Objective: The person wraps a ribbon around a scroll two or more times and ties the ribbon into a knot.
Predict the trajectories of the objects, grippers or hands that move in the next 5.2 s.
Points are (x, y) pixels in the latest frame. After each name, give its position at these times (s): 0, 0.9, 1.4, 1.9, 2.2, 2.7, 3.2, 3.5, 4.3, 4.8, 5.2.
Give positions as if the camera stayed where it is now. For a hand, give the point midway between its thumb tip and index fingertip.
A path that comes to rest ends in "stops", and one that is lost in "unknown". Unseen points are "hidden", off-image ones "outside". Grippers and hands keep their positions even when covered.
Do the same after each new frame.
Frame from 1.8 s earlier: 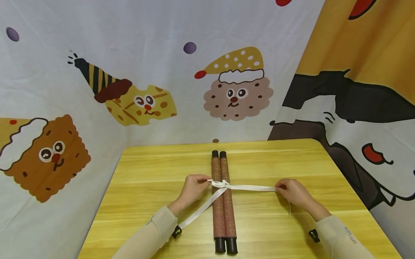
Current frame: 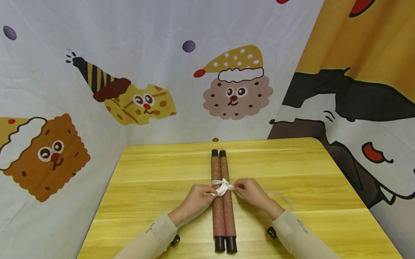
left hand: (218, 196) (222, 186) (223, 187) (222, 185) (225, 182) (224, 182) (225, 184) (224, 184) (230, 198) (227, 200) (226, 200)

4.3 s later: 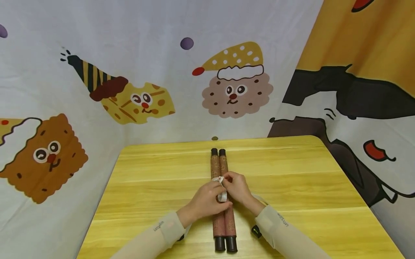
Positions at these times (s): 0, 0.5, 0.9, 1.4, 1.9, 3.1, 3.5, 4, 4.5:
left hand: (230, 198) (227, 200) (226, 200) (225, 200) (223, 198) (212, 188) (204, 187) (199, 186) (198, 185)
right hand: (223, 181) (220, 177) (220, 177) (220, 178) (220, 175) (232, 170) (236, 171) (239, 173) (240, 179)

